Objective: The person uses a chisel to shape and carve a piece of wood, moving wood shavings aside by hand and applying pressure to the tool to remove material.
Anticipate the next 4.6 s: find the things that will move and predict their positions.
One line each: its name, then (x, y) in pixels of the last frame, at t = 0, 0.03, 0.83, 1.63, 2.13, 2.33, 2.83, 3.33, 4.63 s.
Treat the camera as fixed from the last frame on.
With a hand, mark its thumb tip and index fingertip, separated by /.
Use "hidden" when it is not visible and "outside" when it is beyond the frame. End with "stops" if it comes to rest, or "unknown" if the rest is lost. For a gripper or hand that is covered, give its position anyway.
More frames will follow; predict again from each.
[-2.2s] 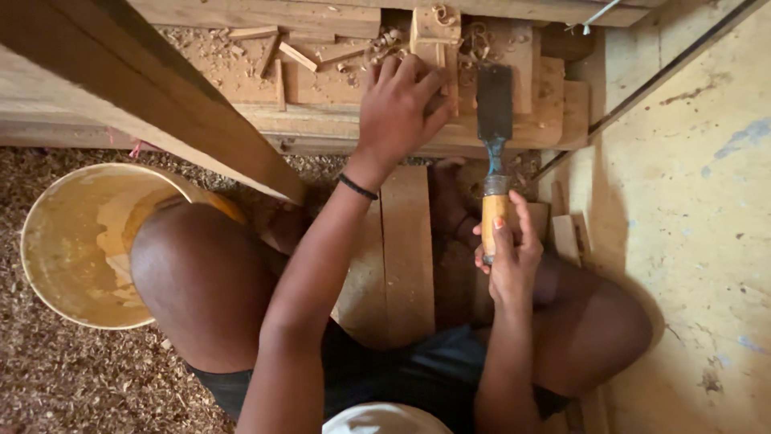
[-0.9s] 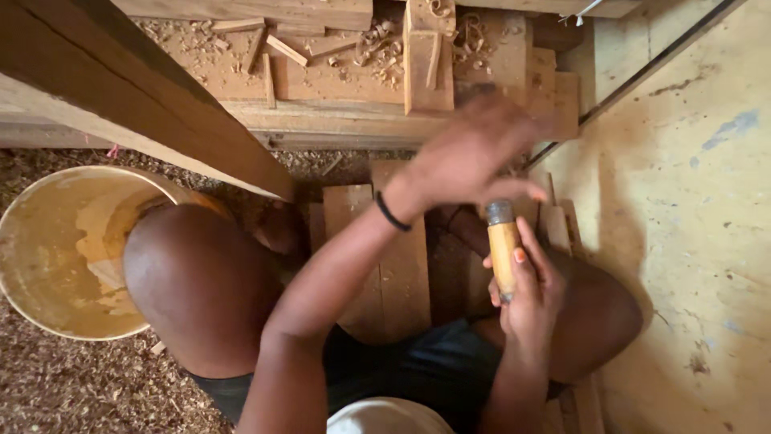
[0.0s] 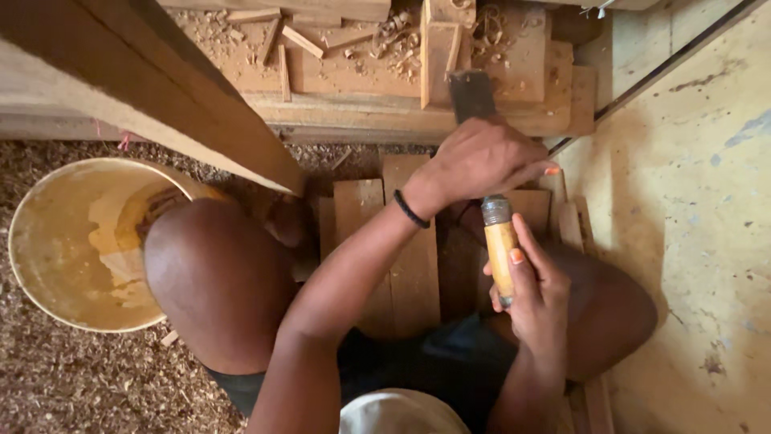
wide chisel with wooden handle: (492, 187) (491, 186) (474, 158) (476, 141) (543, 150) (520, 182) (511, 192) (505, 190) (482, 178)
left hand: (553, 173)/(532, 167) (552, 171)/(531, 165) (533, 145)/(511, 138) (536, 126)/(518, 113) (615, 163)/(573, 145) (593, 184)/(547, 170) (581, 184)/(537, 182) (574, 171)/(533, 171) (557, 166)/(518, 160)
right hand: (516, 251)/(518, 217) (514, 251)/(517, 217) (482, 220)/(489, 184) (478, 198)/(489, 161) (552, 228)/(556, 192) (542, 249)/(544, 211) (538, 255)/(535, 220) (526, 253)/(530, 215) (493, 245)/(498, 202)

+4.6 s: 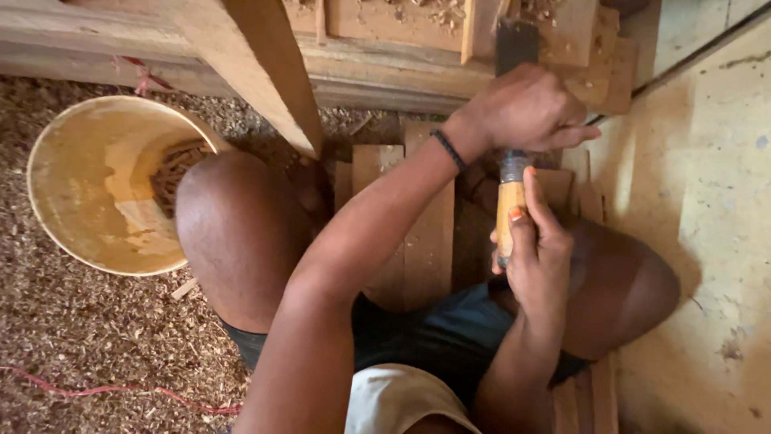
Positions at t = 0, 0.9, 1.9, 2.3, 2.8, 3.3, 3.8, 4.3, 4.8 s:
wide chisel with wooden handle: (513, 145) (520, 127) (575, 137) (575, 147) (556, 147) (584, 159) (540, 171) stops
left hand: (595, 136)/(552, 129) (596, 116)/(561, 105) (547, 75)/(524, 44) (503, 63)/(496, 22) (512, 56)/(507, 28) (534, 66)/outside (620, 177)/(587, 149) (616, 170)/(561, 150) (619, 169)/(566, 158)
right hand: (519, 215)/(527, 170) (520, 195)/(529, 151) (570, 198)/(584, 170) (568, 210)/(586, 184) (545, 206)/(569, 182) (576, 225)/(594, 196) (558, 244)/(565, 207) stops

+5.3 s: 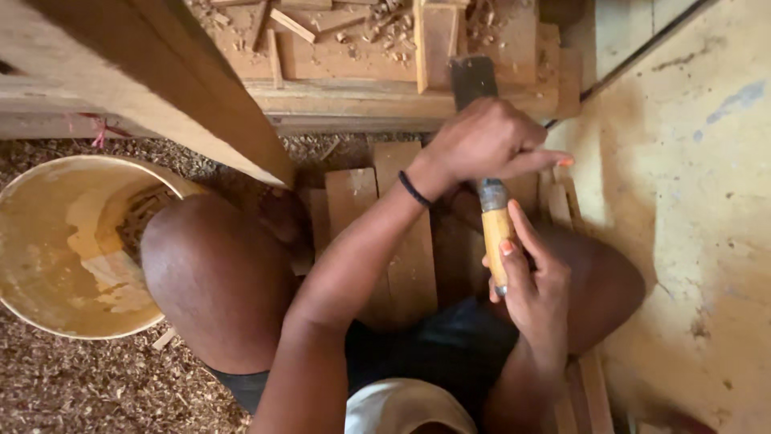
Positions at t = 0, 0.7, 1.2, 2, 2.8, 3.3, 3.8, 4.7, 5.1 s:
wide chisel with wooden handle: (488, 176) (477, 128) (504, 148) (484, 147) (517, 136) (510, 128) (505, 123) (502, 125) (502, 128)
small wooden stick: (343, 22) (343, 22) (343, 22) (343, 22) (343, 22) (343, 22) (343, 22) outside (460, 38)
left hand: (565, 163)/(513, 159) (551, 112)/(505, 105) (588, 139)/(542, 131) (555, 117)/(504, 121) (465, 70)/(432, 34) outside outside outside (427, 43)/(433, 31)
right hand: (504, 243)/(511, 204) (485, 196)/(493, 159) (526, 220)/(528, 184) (497, 214)/(504, 175) (516, 189)/(527, 165) (503, 179)/(519, 155) (486, 182)/(511, 158) (476, 183)/(484, 174) (478, 186)/(484, 178)

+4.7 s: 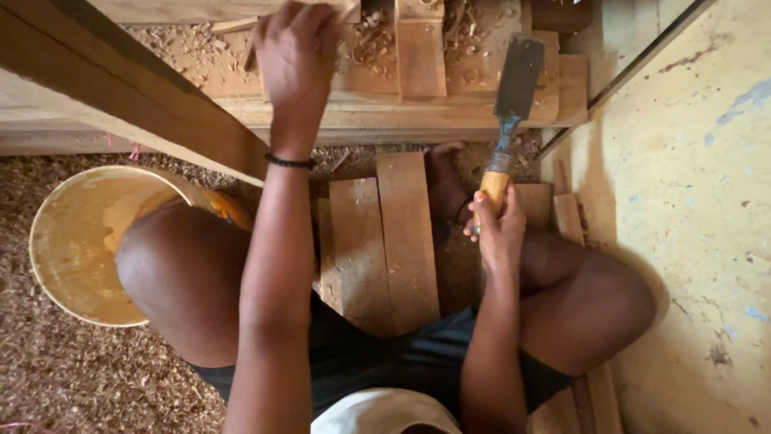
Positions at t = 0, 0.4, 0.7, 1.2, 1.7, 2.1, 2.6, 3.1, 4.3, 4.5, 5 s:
wide chisel with wooden handle: (505, 135) (504, 138) (503, 140) (506, 141) (507, 140) (509, 142) (502, 178) (474, 181) (458, 160) (462, 171) (449, 132)
small wooden stick: (343, 14) (424, 51) (433, 68) (426, 51) (425, 48) stops
left hand: (333, 15)/(333, 21) (411, 58)/(414, 46) (417, 72)/(432, 62) (430, 77)/(409, 17) (430, 79)/(420, 43) (431, 84)/(407, 14) (556, 219)/(543, 175) (541, 196)/(501, 185) (531, 161)/(492, 149) (529, 179)/(491, 170) (519, 109)/(493, 110)
right hand: (478, 194)/(489, 184) (480, 197)/(488, 188) (477, 197)/(483, 193) (481, 199)/(488, 193) (479, 201)/(487, 194) (494, 203)/(509, 182) (524, 249)/(529, 213) (500, 242)/(501, 210) (467, 215)/(475, 177) (474, 234)/(481, 197) (455, 185)/(468, 147)

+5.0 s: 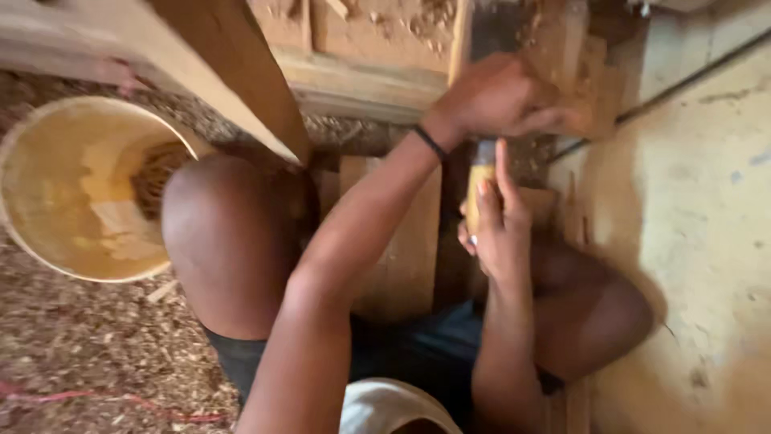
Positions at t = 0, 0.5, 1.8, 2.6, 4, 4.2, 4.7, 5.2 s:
wide chisel with wooden handle: (488, 124) (537, 164) (506, 153) (499, 126) (521, 165) (526, 169) (527, 172) (530, 192)
left hand: (567, 113)/(536, 109) (627, 187)/(577, 172) (600, 138)/(545, 131) (589, 108)/(573, 96) (486, 72)/(489, 26) (482, 70)/(481, 35) (480, 69)/(460, 18) (526, 96)/(509, 21)
right hand: (485, 181)/(503, 144) (535, 233)/(550, 196) (515, 212)/(525, 174) (501, 182)/(514, 143) (516, 235)/(520, 207) (518, 234)/(539, 204) (520, 236)/(540, 204) (534, 258)/(547, 226)

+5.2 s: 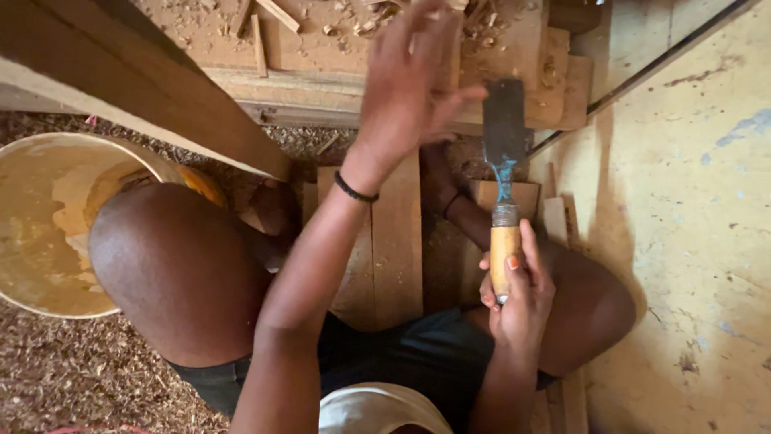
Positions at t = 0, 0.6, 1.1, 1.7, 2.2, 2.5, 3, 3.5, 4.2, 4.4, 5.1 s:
wide chisel with wooden handle: (505, 189) (475, 189) (473, 187) (465, 184) (461, 164) (461, 145) (464, 125) (496, 177) (473, 162) (472, 149) (520, 130)
left hand: (486, 96)/(460, 24) (555, 202)/(509, 191) (552, 196)/(504, 187) (543, 175)/(501, 171) (536, 164)/(501, 158) (527, 149)/(506, 140) (543, 124)/(507, 115) (585, 174)/(541, 172) (554, 141)/(517, 145) (546, 124)/(513, 126) (487, 86)/(473, 55)
right hand: (513, 256)/(524, 221) (507, 262)/(501, 223) (505, 258)/(499, 221) (476, 257)/(487, 213) (463, 239)/(479, 199) (457, 216)/(477, 179) (473, 194)/(484, 157) (525, 251)/(521, 210) (498, 232)/(498, 193) (489, 218)/(495, 179) (528, 208)/(536, 169)

